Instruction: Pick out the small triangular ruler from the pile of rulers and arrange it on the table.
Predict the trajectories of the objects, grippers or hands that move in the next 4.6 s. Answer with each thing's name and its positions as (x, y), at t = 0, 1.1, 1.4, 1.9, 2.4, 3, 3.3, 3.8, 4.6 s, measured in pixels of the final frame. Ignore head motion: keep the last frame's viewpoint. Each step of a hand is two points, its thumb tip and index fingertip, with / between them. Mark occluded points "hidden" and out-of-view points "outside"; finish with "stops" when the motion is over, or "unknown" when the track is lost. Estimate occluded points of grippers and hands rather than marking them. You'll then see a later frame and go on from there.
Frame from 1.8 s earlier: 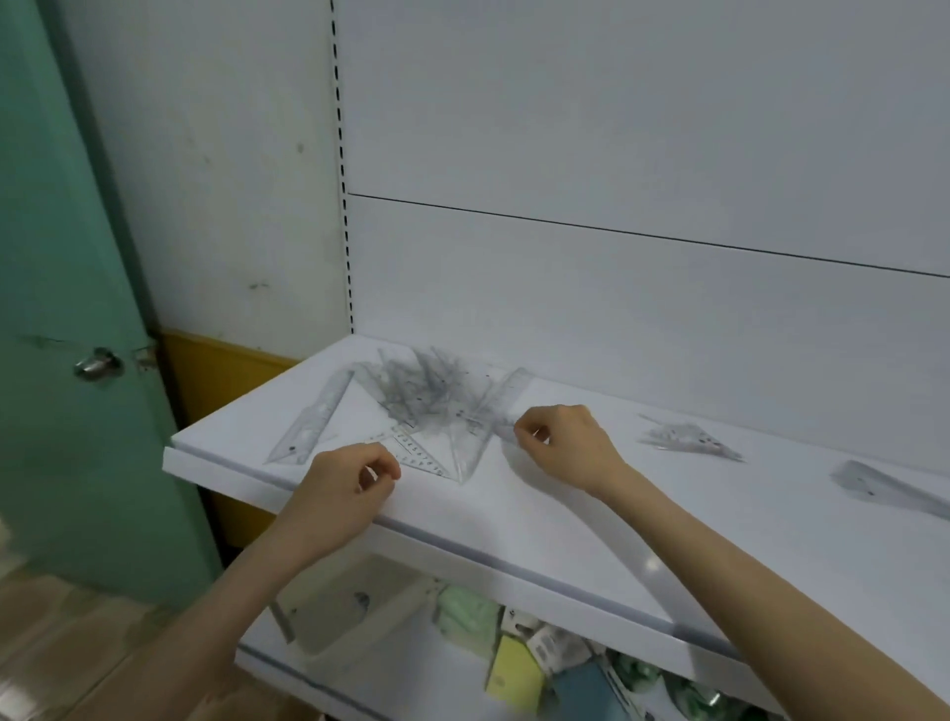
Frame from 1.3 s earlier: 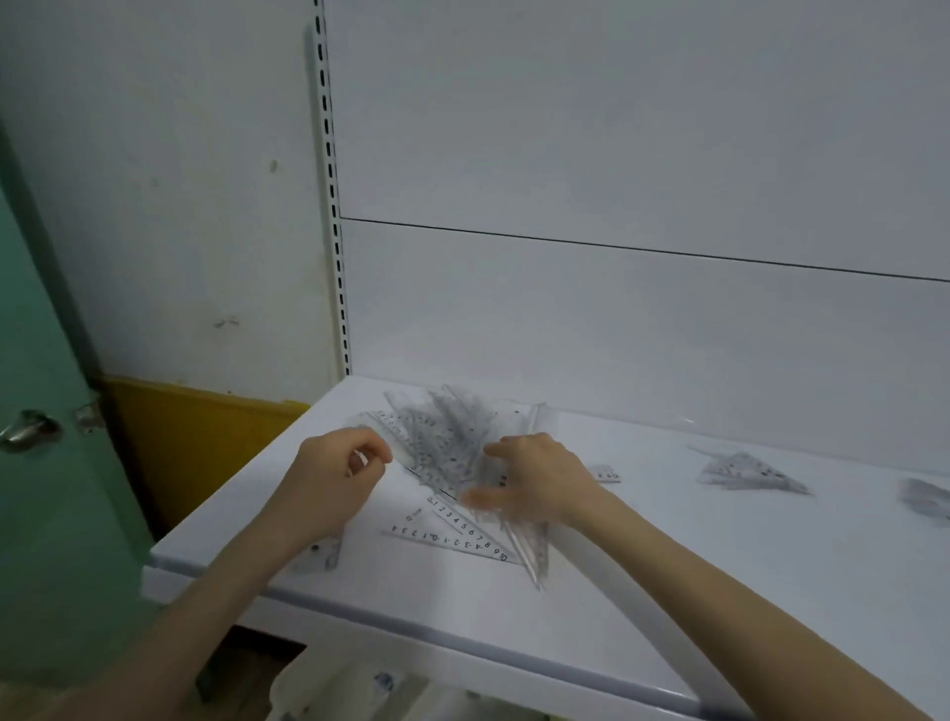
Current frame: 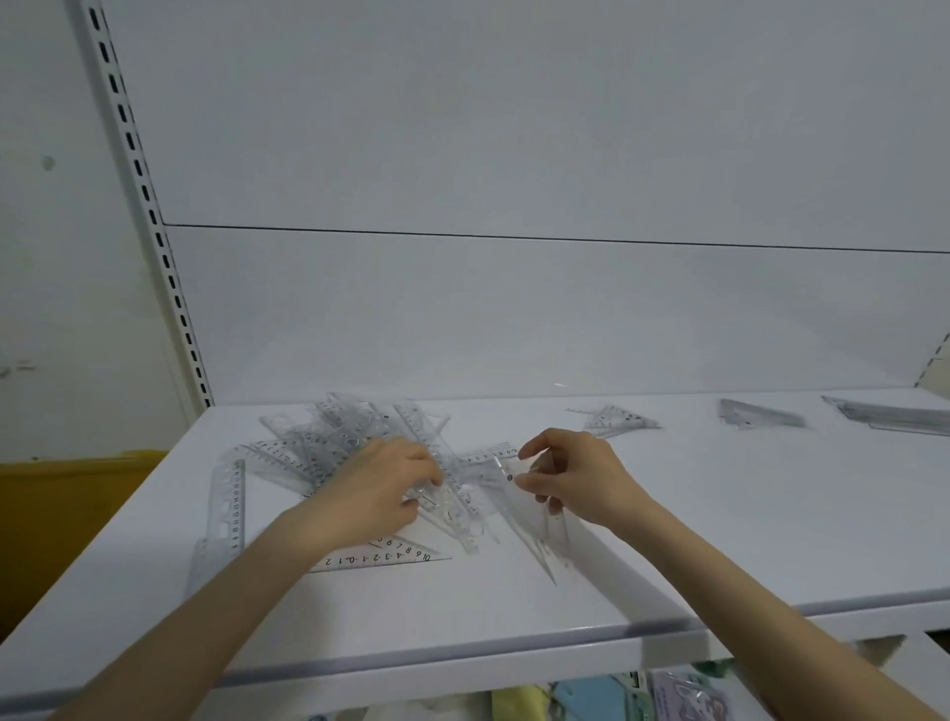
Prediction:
clear long triangular ruler: (527, 513) (466, 505) (549, 523) (840, 520) (832, 451) (732, 415) stops
clear straight ruler: (442, 505) (352, 456) (453, 449) (733, 441) (754, 421) (733, 417) (769, 415) (935, 416) (944, 417)
left hand: (415, 492)/(445, 478) (362, 472)/(356, 482) (482, 487)/(461, 462) (738, 450)/(730, 423) (744, 427)/(749, 419) (719, 419)/(725, 413) (770, 420)/(775, 412) (904, 439)/(913, 437) (934, 483)/(907, 490)
right hand: (520, 481)/(522, 465) (471, 442)/(447, 457) (560, 462)/(535, 471) (834, 535)/(830, 475) (848, 468)/(839, 424) (747, 420)/(742, 404) (808, 426)/(774, 388) outside outside/(946, 421)

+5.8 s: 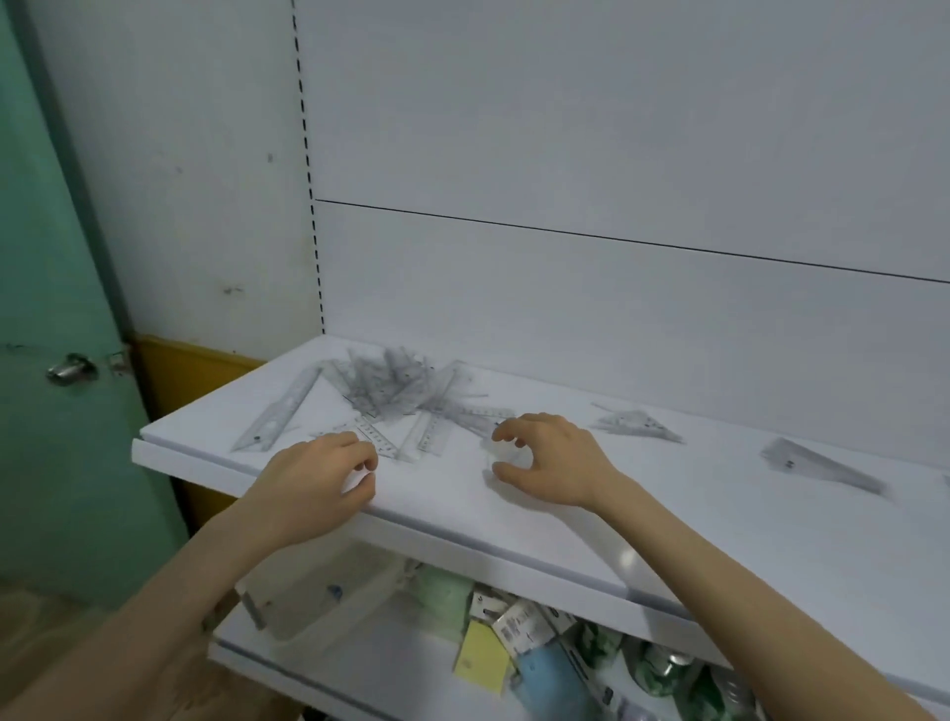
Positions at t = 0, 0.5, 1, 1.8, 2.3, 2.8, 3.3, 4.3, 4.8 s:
clear straight ruler: hidden (430, 406) (463, 399) (485, 405) (534, 418) (909, 541) outside outside outside
clear straight ruler: hidden hidden hidden (407, 382) (462, 398) (759, 481) outside outside outside
left hand: (379, 464)/(381, 461) (360, 408)/(363, 412) (406, 412)/(403, 421) (428, 423)/(424, 394) (468, 426)/(472, 387) (760, 513)/(761, 466) outside outside outside/(949, 508)
right hand: (493, 460)/(493, 433) (426, 411)/(451, 405) (469, 425)/(485, 409) (507, 445)/(510, 420) (546, 465)/(568, 445) (931, 606)/outside outside outside outside

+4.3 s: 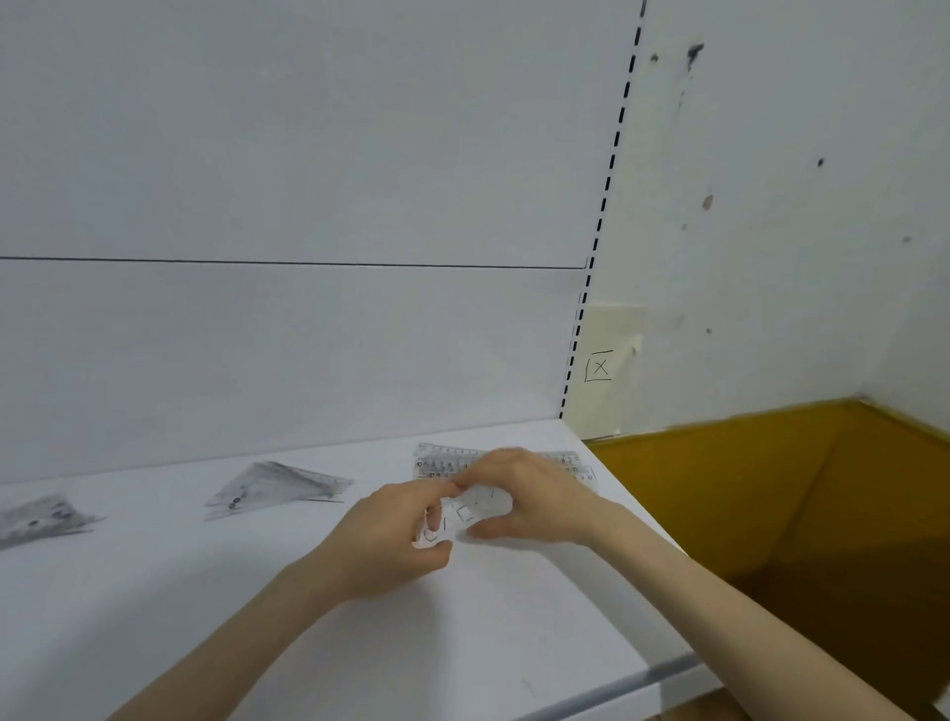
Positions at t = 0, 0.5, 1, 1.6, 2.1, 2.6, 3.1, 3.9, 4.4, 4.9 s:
clear straight ruler: (460, 508) (491, 467) (491, 479) hidden hidden hidden hidden hidden hidden hidden
left hand: (453, 537)/(470, 493) (354, 534)/(355, 502) (216, 588)/(216, 568) outside outside outside outside outside unknown
right hand: (464, 527)/(447, 476) (523, 481)/(532, 469) (465, 511)/(456, 469) outside outside outside outside outside outside outside

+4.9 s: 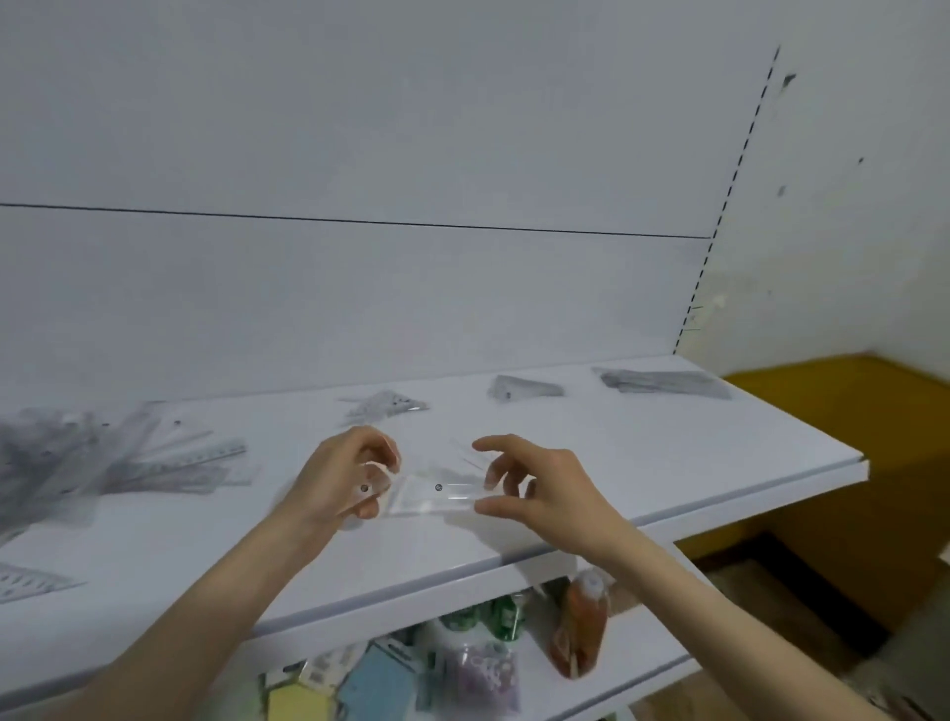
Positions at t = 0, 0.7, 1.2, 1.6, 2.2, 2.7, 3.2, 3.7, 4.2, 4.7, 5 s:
clear long triangular ruler: (445, 492) (520, 390) stops
small clear triangular ruler: (365, 488) (456, 445) (449, 439) (394, 416) (371, 405) (384, 408) stops
clear triangular ruler with bold numbers: (22, 583) (22, 583) (22, 583) (22, 583) (22, 583) (22, 583) (22, 583) outside outside outside outside
left hand: (379, 453)/(392, 462) (453, 432)/(437, 411) (443, 421)/(426, 407) (351, 455)/(350, 441) (197, 511)/(187, 523) outside outside outside outside outside outside
right hand: (476, 503)/(471, 448) (543, 392)/(533, 384) (471, 414)/(464, 384) (418, 435)/(401, 396) (384, 423)/(360, 383) (273, 498)/(243, 463) (33, 565)/(39, 543) outside/(3, 578) (47, 596)/(20, 587) outside outside

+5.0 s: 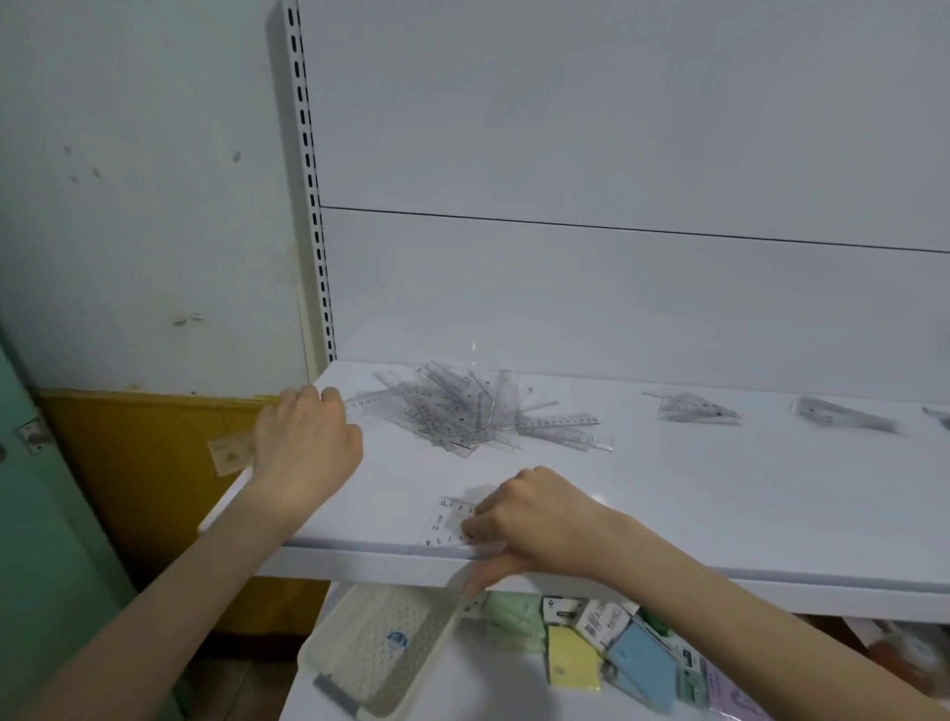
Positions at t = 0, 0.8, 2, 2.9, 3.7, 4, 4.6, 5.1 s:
clear straight ruler: (301, 428) (460, 452) (906, 456) (902, 421) outside outside outside hidden
clear triangular ruler with bold numbers: (460, 525) (590, 523) (935, 454) (838, 413) stops
left hand: (336, 413)/(325, 420) (502, 435)/(491, 410) (886, 450)/(854, 440) (865, 428)/(848, 408) (879, 454)/(880, 443) (847, 445)/(839, 437) (820, 459)/(796, 445) (621, 472)/(604, 458)
right hand: (457, 575)/(503, 536) (602, 516)/(607, 502) outside/(938, 427) (893, 401)/(874, 357) outside outside outside/(935, 423) (746, 461)/(728, 435)

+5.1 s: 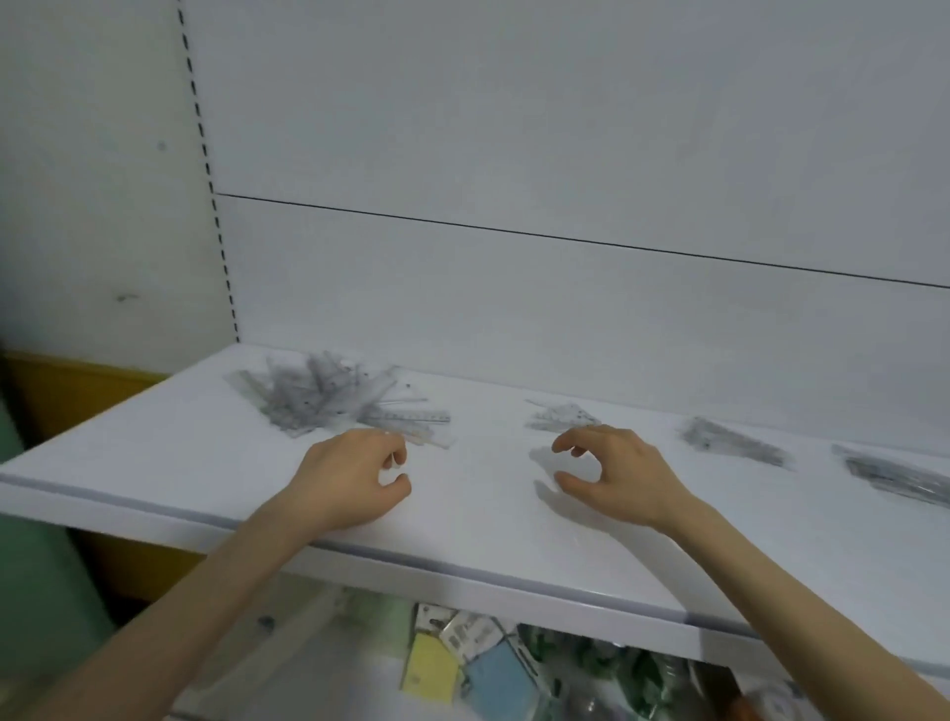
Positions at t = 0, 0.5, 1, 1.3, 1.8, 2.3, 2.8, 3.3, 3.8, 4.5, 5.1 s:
clear straight ruler: hidden (345, 391) (341, 394) (362, 385) (419, 404) (402, 406) (399, 402) (404, 414) (435, 433) (717, 533) outside
clear triangular ruler: hidden hidden hidden hidden hidden (362, 386) (357, 367) (346, 377) (359, 384) (622, 473) (794, 485)
left hand: (412, 463)/(410, 450) (240, 407)/(243, 407) (245, 395)/(249, 396) (296, 395)/(306, 400) (390, 409)/(369, 396) (349, 409)/(342, 411) (324, 353)/(332, 359) (331, 390)/(344, 379) (367, 432)/(372, 414) (608, 504)/(618, 478) (802, 507)/(781, 477)
right hand: (555, 468)/(550, 442) (378, 407)/(377, 416) (340, 408)/(351, 400) (384, 400)/(374, 403) (437, 432)/(434, 440) (423, 435)/(417, 441) (420, 432)/(412, 438) (416, 458)/(425, 436) (459, 492)/(465, 466) (756, 604)/(771, 558) outside

